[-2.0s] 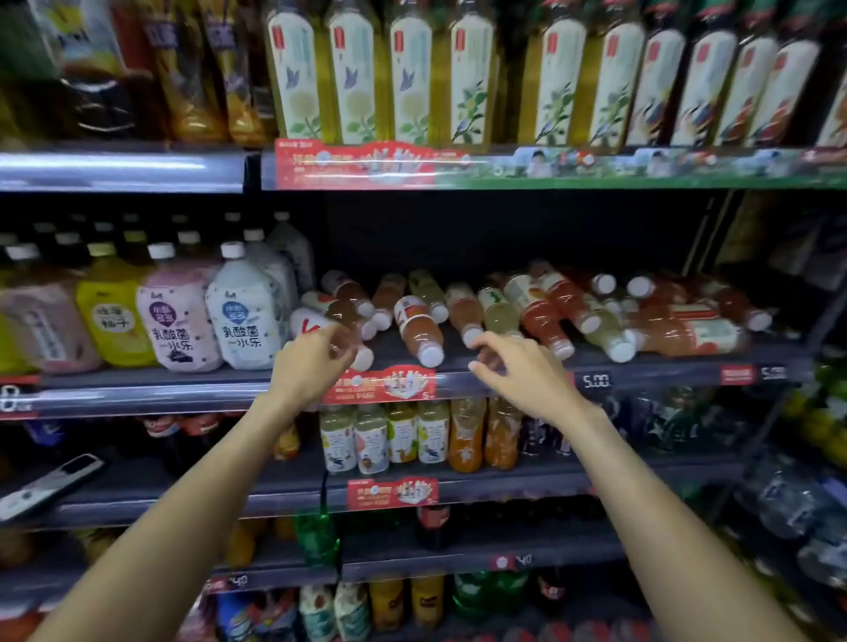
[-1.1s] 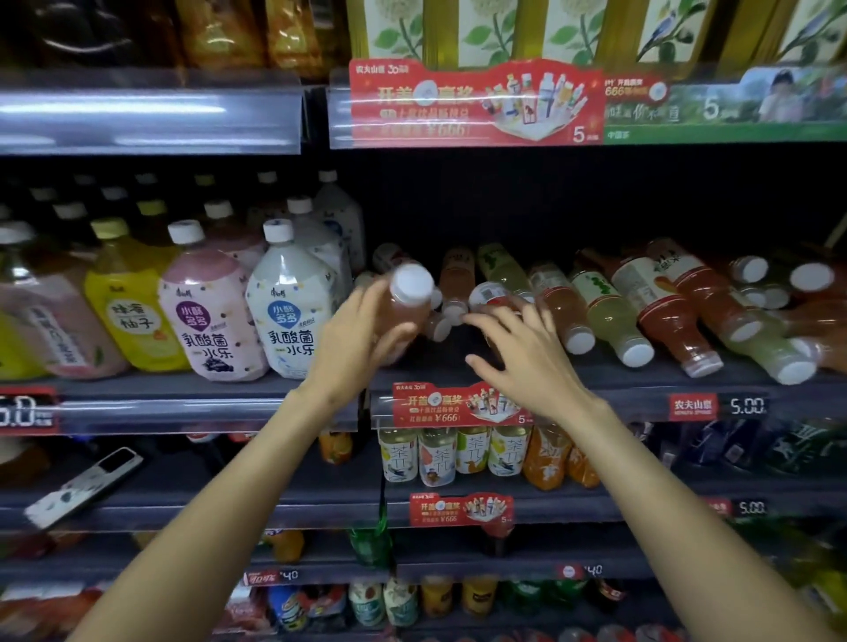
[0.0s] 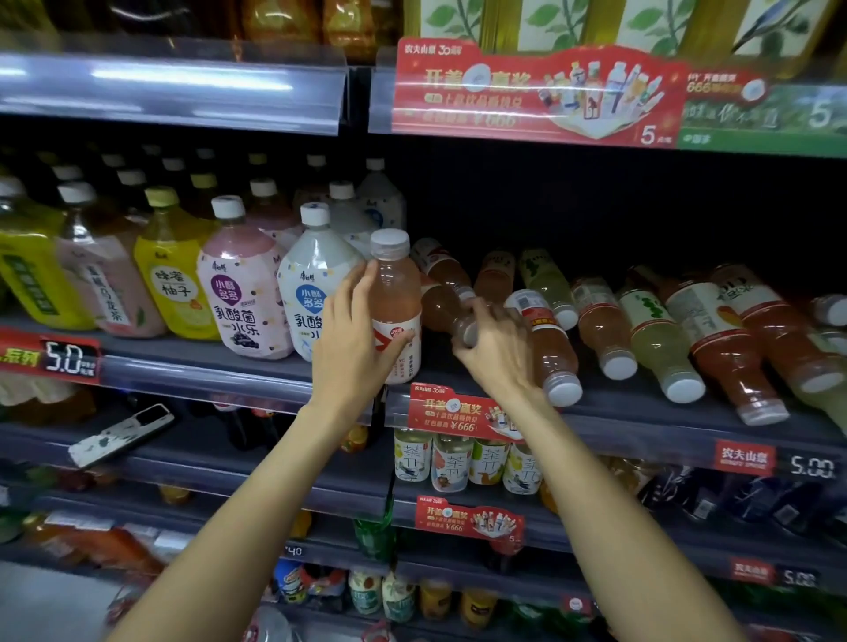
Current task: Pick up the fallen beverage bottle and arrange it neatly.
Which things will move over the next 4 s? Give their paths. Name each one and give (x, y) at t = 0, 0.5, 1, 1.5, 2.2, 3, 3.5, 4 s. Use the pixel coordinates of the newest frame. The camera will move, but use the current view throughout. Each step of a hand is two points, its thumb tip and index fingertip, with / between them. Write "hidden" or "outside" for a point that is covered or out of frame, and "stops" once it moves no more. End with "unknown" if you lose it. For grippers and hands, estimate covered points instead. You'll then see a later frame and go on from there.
pink C100 bottle: (446, 314) (443, 295) (429, 277) (401, 236) stops
peach vitamin drink bottle with white label: (443, 269) (442, 270) (441, 272) (440, 273) (439, 295) (442, 278) (429, 262) (445, 241)
pink C100 bottle: (495, 279) (495, 279) (495, 279) (495, 279) (495, 279) hidden hidden (475, 283)
right hand: (459, 333)/(471, 297) (444, 251)/(468, 218) (436, 321)/(449, 281) (445, 312)/(439, 284) (441, 341)/(443, 300) (435, 291)/(468, 230) (438, 304)/(458, 249) (460, 316)/(461, 295)

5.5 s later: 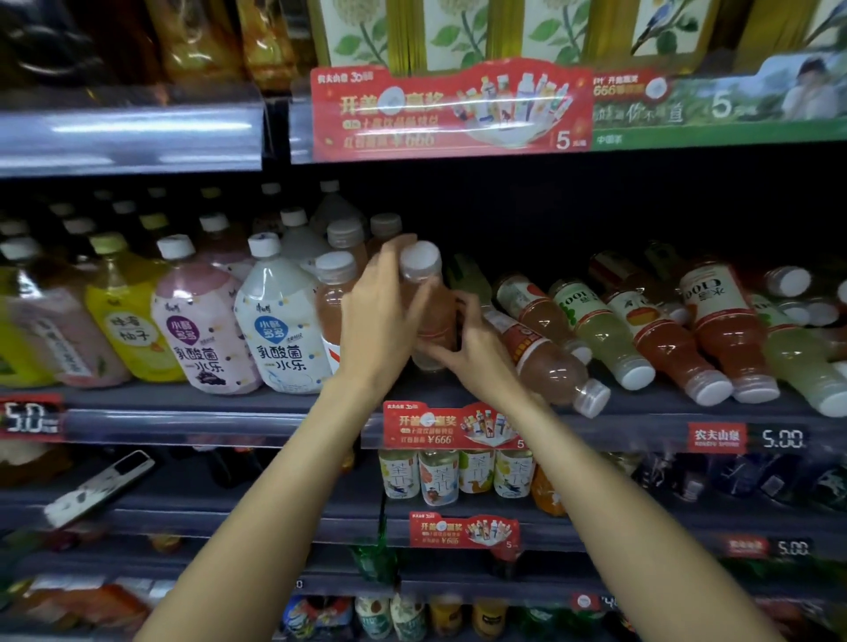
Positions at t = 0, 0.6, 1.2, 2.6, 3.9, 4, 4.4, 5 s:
pink C100 bottle: (430, 308) (402, 279) (435, 252) stops
yellow-green C100 bottle: (467, 278) (467, 278) (437, 298) (439, 327) (414, 314) stops
peach vitamin drink bottle with white label: (545, 361) (545, 361) (545, 361) (545, 356) (539, 365) (543, 366) (577, 337) (534, 284)
left hand: (427, 274)/(407, 236) (424, 322)/(413, 271) (431, 396)/(414, 356) (465, 335)/(409, 292) (449, 355)/(450, 319) (486, 373)/(493, 333) (551, 365)/(534, 308) (492, 310)/(465, 266)
right hand: (417, 345)/(447, 293) (443, 341)/(436, 298) (441, 331)/(436, 312) (486, 362)/(484, 327) (505, 380)/(517, 335) (543, 395)/(562, 342) (563, 354)/(590, 320) (491, 320)/(514, 272)

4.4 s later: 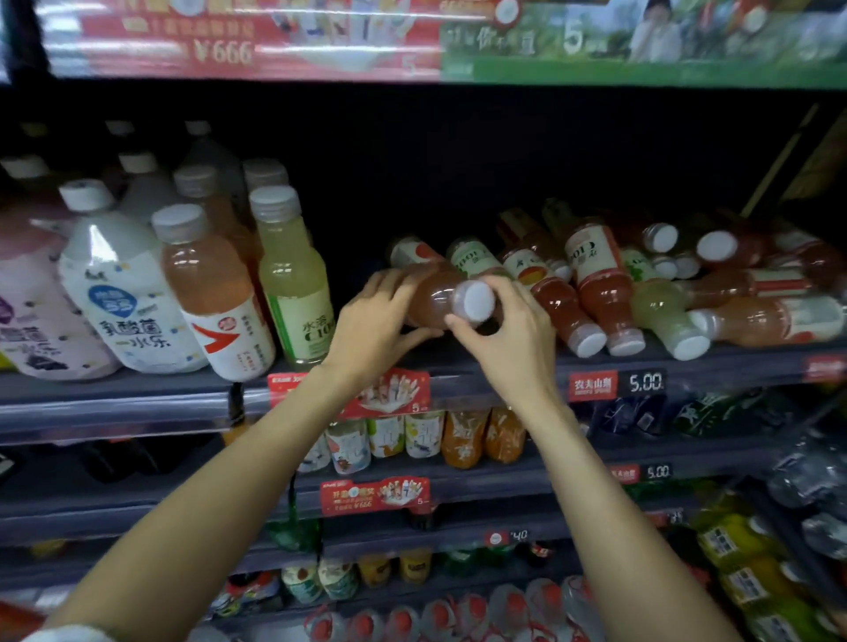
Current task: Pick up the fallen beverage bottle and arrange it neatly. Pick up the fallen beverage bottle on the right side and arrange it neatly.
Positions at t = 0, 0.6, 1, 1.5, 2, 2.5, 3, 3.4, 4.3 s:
peach vitamin drink bottle with white label: (437, 297) (395, 240) (367, 230) (363, 224) stops
pink C100 bottle: (416, 254) (416, 254) (414, 268) (426, 288) (415, 256) (371, 249) (362, 244) (337, 233) (337, 233)
green C100 bottle: (474, 261) (474, 261) (474, 261) (474, 261) (474, 261) (474, 261) (457, 300) (482, 296) (405, 237)
left hand: (442, 326)/(425, 268) (383, 271)/(350, 223) (388, 275)/(351, 230) (431, 308)/(443, 267) (434, 252)/(371, 214) (377, 296)/(354, 241) (386, 317)/(380, 261) (460, 334)/(448, 252) (380, 318)/(371, 250)
right hand: (450, 314)/(476, 279) (385, 282)/(408, 230) (406, 306)/(401, 254) (440, 299)/(455, 283) (445, 308)/(449, 255) (383, 296)/(388, 252) (464, 342)/(491, 298) (474, 309)/(503, 275) (392, 279)/(424, 216)

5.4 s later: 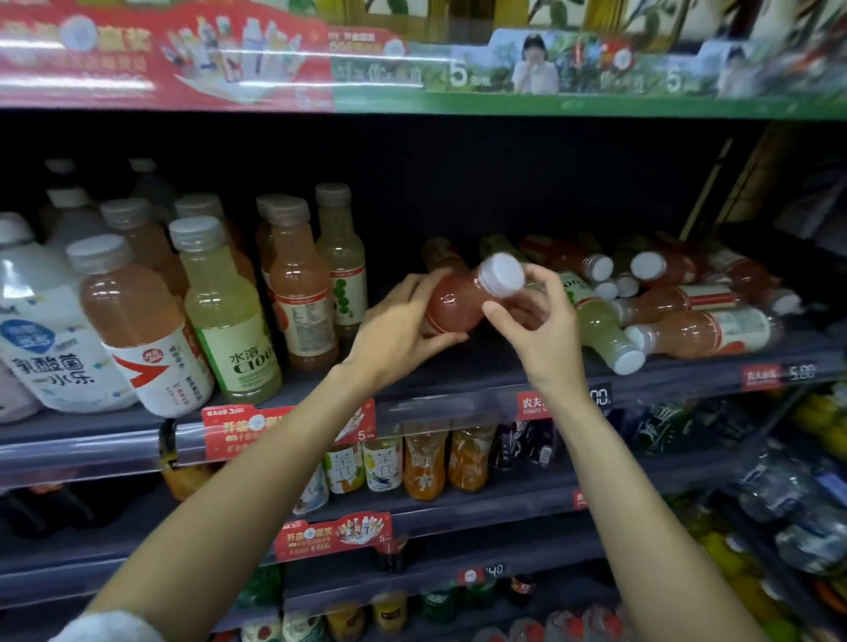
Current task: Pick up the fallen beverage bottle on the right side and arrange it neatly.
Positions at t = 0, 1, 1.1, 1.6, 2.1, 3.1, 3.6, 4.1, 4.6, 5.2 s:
red C100 bottle: (463, 297) (316, 301) stops
pink C100 bottle: (443, 255) (443, 255) (443, 255) (443, 255) (409, 270) (455, 297) (417, 279) (395, 255) stops
red C100 bottle: (500, 311) (500, 311) (500, 311) (480, 319) (503, 303) (523, 321) (523, 321) (486, 309) (503, 296) (424, 293)
left hand: (465, 333)/(446, 264) (329, 324)/(285, 280) (323, 326)/(282, 281) (429, 335)/(427, 299) (414, 320)/(392, 279) (446, 299)/(426, 286) (355, 311)/(312, 261) (348, 309)/(316, 275) (463, 340)/(469, 269) (438, 309)/(385, 263)
right hand: (483, 306)/(511, 269) (319, 350)/(351, 295) (315, 350)/(346, 299) (474, 363)/(474, 335) (489, 346)/(484, 322) (412, 336)/(423, 275) (372, 278)/(401, 248) (428, 309)/(430, 270) (492, 312)/(508, 283) (413, 352)/(435, 285)

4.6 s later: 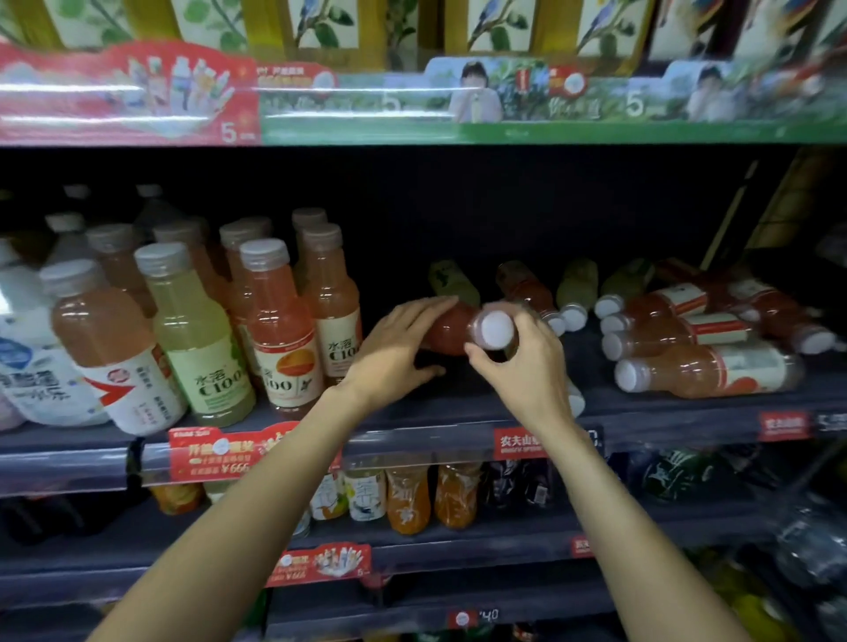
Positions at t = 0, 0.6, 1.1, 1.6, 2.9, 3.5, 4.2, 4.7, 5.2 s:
red C100 bottle: (466, 328) (380, 324) (357, 323) stops
green C100 bottle: (562, 377) (562, 377) (562, 377) (531, 357) (412, 303) (382, 262) stops
green C100 bottle: (454, 285) (454, 285) (454, 285) (454, 285) hidden (448, 319) (492, 339) (490, 317) (430, 314)
left hand: (443, 369)/(450, 296) (407, 338)/(354, 289) (358, 345)/(328, 300) (473, 349)/(482, 322) (375, 332)/(353, 298) (411, 357)/(415, 321) (451, 367)/(457, 305) (510, 328)/(474, 287) (436, 353)/(425, 307)
right hand: (467, 343)/(487, 312) (381, 381)/(411, 312) (361, 364)/(390, 333) (508, 387)/(542, 342) (417, 356)/(428, 305) (450, 355)/(464, 313) (503, 370)/(523, 328) (502, 352)/(525, 290) (435, 368)/(456, 305)

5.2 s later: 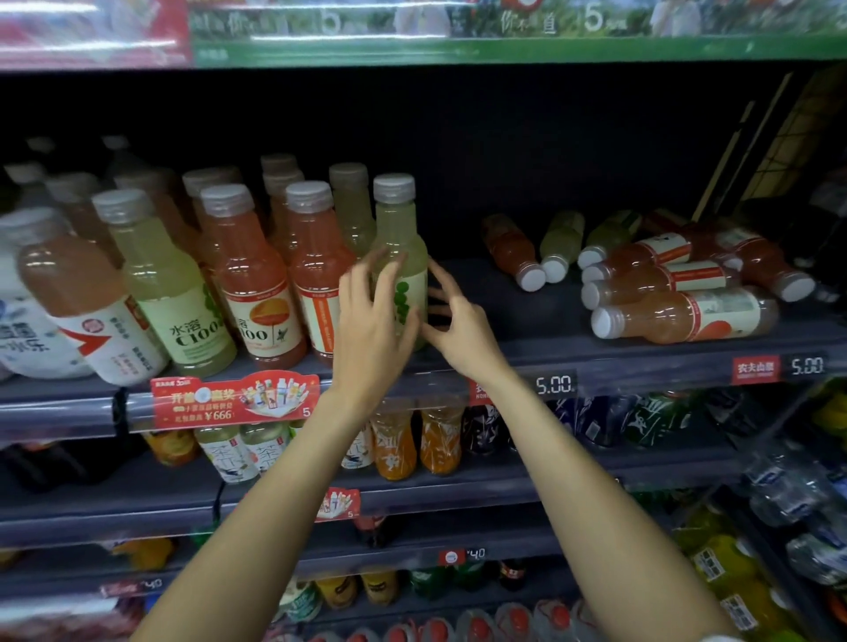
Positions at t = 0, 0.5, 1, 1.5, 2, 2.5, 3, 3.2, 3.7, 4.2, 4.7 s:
red C100 bottle: (512, 250) (510, 247) (517, 279) (486, 257) (476, 255) (428, 234) stops
green C100 bottle: (561, 244) (561, 244) (561, 244) (561, 244) (561, 244) (561, 244) (561, 244) (564, 240) (529, 290) (527, 276) (471, 263)
left hand: (407, 302)/(394, 255) (410, 326)/(390, 253) (417, 277)/(369, 209) (419, 278)/(372, 196) (416, 285)/(372, 206) (416, 285)/(373, 215) (497, 320)/(487, 282) (498, 323)/(482, 290) (492, 336)/(520, 289) (547, 292)/(534, 249) (474, 257)/(452, 181)
right hand: (409, 318)/(429, 255) (513, 293)/(515, 262) (504, 330)/(510, 296) (473, 209)/(497, 177) (468, 310)/(509, 231) (447, 295)/(455, 249) (561, 291)/(539, 257) (547, 283)/(535, 260) (539, 329)/(515, 304) (516, 324)/(533, 253) (451, 295)/(486, 232)

